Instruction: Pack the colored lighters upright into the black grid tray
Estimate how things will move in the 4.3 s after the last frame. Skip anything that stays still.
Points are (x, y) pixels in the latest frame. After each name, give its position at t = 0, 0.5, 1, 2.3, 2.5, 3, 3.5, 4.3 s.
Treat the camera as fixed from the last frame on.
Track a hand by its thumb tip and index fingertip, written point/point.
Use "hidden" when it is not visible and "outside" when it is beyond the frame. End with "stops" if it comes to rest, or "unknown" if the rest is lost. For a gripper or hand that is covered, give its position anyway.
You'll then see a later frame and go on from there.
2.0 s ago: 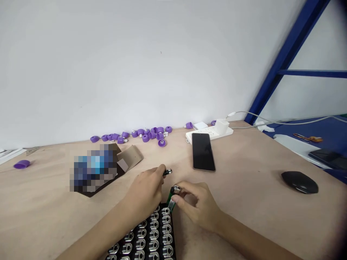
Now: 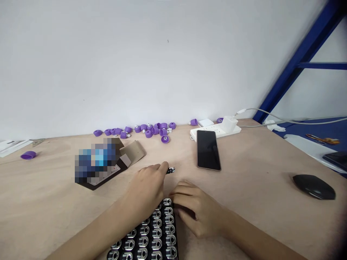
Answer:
green lighter with metal top: (170, 170) (168, 166) (174, 173) (171, 195) stops
left hand: (158, 177)/(165, 178) (162, 172)/(167, 176) (170, 180)/(170, 172) (172, 202)/(170, 184) (171, 204)/(170, 182) (170, 199)/(170, 178) (171, 189)/(171, 184) (171, 192)/(177, 192)
right hand: (178, 208)/(168, 213) (182, 199)/(171, 197) (181, 172)/(178, 172) (171, 197)/(168, 209) (171, 195)/(169, 209) (168, 195)/(179, 207) (172, 195)/(177, 209) (169, 195)/(171, 207)

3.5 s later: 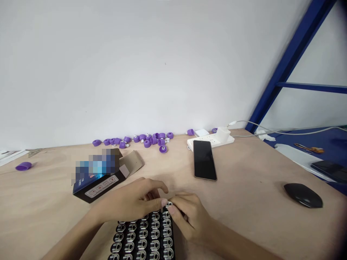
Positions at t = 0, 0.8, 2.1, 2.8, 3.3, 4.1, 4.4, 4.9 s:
left hand: (168, 200)/(169, 195) (168, 203)/(174, 202) (165, 204)/(167, 209) (159, 213)/(163, 212) (164, 209)/(165, 218) (156, 230)/(166, 210) (157, 249)/(167, 211) (155, 242)/(160, 210)
right hand: (169, 206)/(175, 221) (167, 206)/(169, 219) (170, 201)/(174, 215) (171, 207)/(171, 219) (176, 220)/(181, 220) stops

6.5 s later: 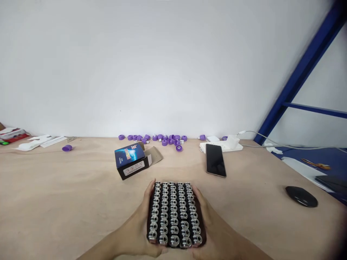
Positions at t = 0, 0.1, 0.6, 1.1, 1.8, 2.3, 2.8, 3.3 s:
black grid tray of lighters: (175, 216) (178, 211) (187, 179) (186, 176) stops
left hand: (162, 255)/(151, 181) (166, 241)/(154, 176) (182, 198)/(167, 155) (177, 192)/(168, 162) (177, 194)/(170, 163) (177, 193)/(170, 163) (178, 192)/(170, 163) (176, 189)/(168, 163)
right hand: (190, 249)/(195, 186) (193, 238)/(196, 180) (195, 197)/(206, 159) (197, 191)/(203, 163) (200, 193)/(203, 165) (201, 194)/(203, 165) (201, 193)/(202, 165) (200, 190)/(203, 164)

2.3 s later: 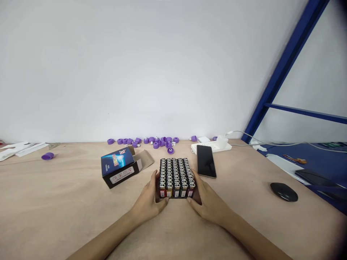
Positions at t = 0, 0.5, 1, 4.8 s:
black grid tray of lighters: (176, 179) (176, 179) (176, 177) (175, 171)
left hand: (168, 198)/(160, 166) (168, 197)/(160, 167) (166, 194)/(159, 167) (177, 222)/(177, 214)
right hand: (191, 197)/(193, 167) (191, 196)/(192, 167) (191, 193)/(193, 166) (192, 212)/(195, 220)

